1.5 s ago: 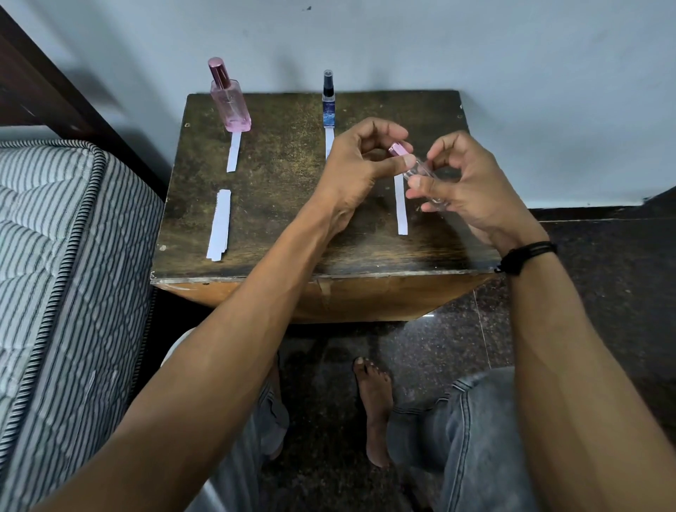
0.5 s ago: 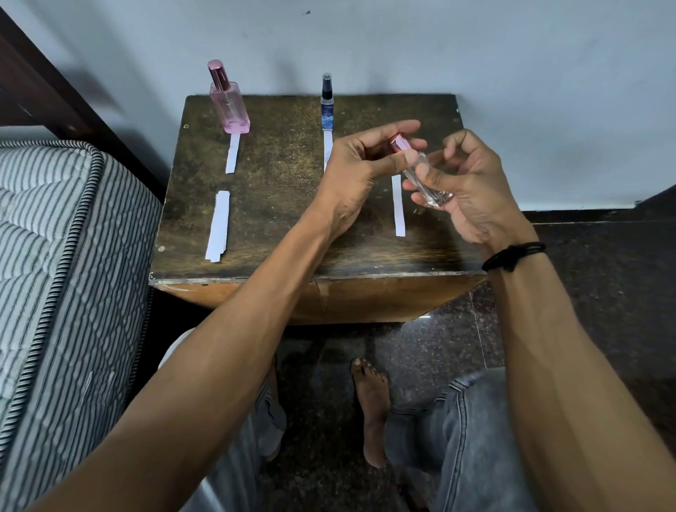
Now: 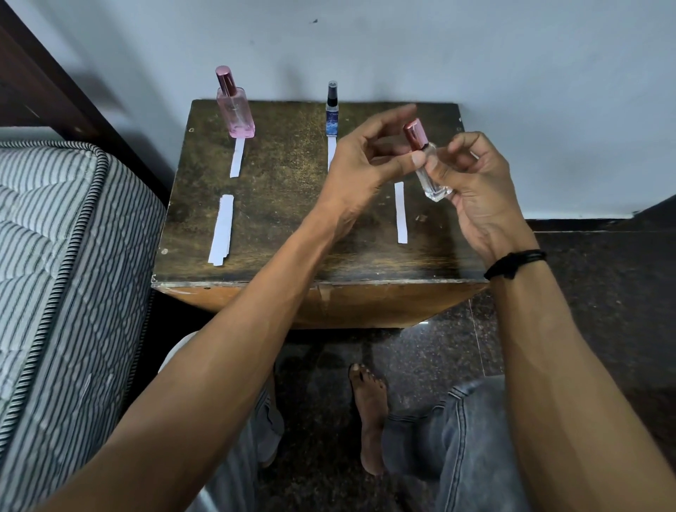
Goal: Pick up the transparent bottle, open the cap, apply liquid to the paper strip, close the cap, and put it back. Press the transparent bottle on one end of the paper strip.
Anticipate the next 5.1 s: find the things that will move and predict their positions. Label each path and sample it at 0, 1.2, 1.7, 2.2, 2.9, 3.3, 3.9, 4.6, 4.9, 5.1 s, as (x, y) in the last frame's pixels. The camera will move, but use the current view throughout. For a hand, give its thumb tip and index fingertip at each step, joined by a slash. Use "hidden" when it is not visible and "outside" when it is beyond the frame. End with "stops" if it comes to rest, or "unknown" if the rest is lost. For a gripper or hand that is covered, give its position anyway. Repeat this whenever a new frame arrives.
clear perfume bottle with pink cap: (429, 165) (443, 185) stops
left hand: (419, 164)/(405, 120) (386, 173)/(392, 152) (393, 188)/(395, 170) (393, 181)/(399, 172) (398, 182)/(409, 178) (397, 184)/(409, 175) (396, 184)/(409, 178) (396, 185)/(404, 182) stops
right hand: (422, 165)/(449, 153) (445, 200)/(469, 166) (463, 207)/(465, 170) (460, 179)/(457, 171) stops

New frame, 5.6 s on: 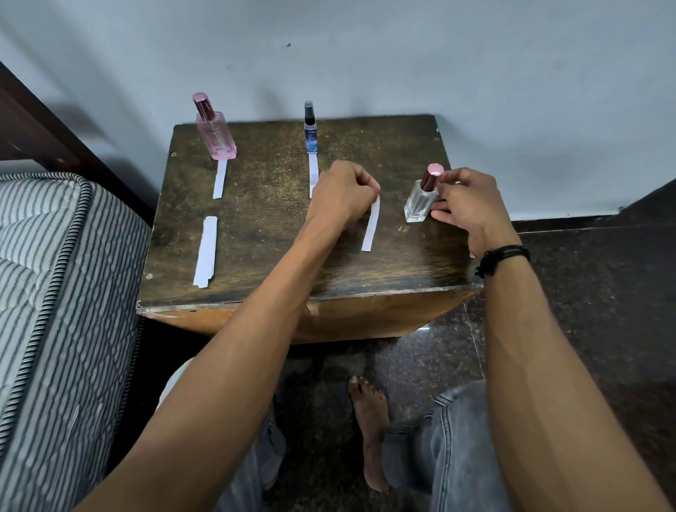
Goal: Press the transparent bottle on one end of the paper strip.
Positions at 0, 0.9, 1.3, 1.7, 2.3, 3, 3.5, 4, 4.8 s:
white paper strip: (372, 224) (375, 223) (383, 204) (398, 170) (410, 154) (407, 156) (406, 158) stops
left hand: (367, 193)/(379, 192) (364, 185)/(373, 187) (376, 170)/(384, 171) (393, 141)/(400, 139) (404, 133)/(406, 127) (402, 139)/(400, 132) (399, 143)/(400, 135) stops
right hand: (438, 185)/(433, 179) (437, 185)/(434, 178) (436, 181)/(435, 177) (444, 175)/(442, 169) (433, 171)/(435, 165) (430, 169)/(433, 163) (431, 169)/(433, 163) (432, 171)/(433, 163) (445, 224)/(429, 188)

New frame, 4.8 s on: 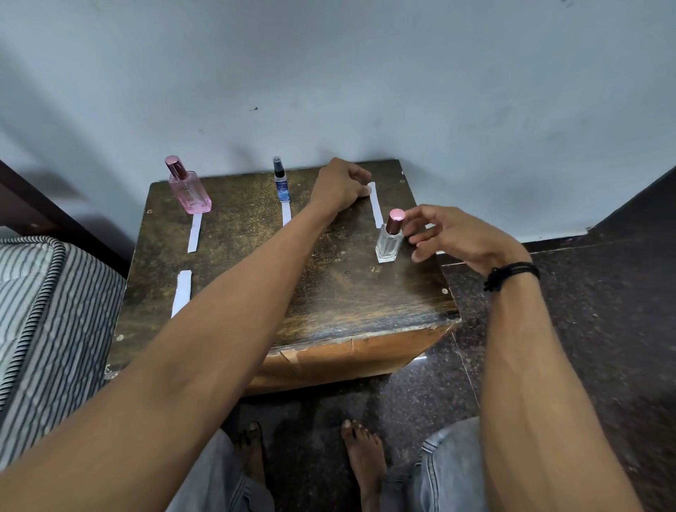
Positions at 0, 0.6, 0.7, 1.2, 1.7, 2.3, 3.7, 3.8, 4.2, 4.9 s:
clear perfume bottle with pink cap: (390, 239) (394, 235) (397, 229) (403, 215) (403, 215) (411, 185) (378, 163) stops
left hand: (368, 191)/(368, 180) (367, 192)/(368, 186) (366, 193)/(368, 186) (368, 191)/(369, 187) (359, 192)/(358, 182) (363, 205)/(361, 190) stops
right hand: (415, 262)/(397, 229) (391, 255)/(392, 238) (393, 250)/(397, 233) (398, 235)/(406, 215) (399, 235)/(406, 220) (399, 197)/(403, 180) (377, 176)/(374, 160) (376, 176)/(374, 160) (375, 179)/(374, 164) (377, 184)/(375, 165)

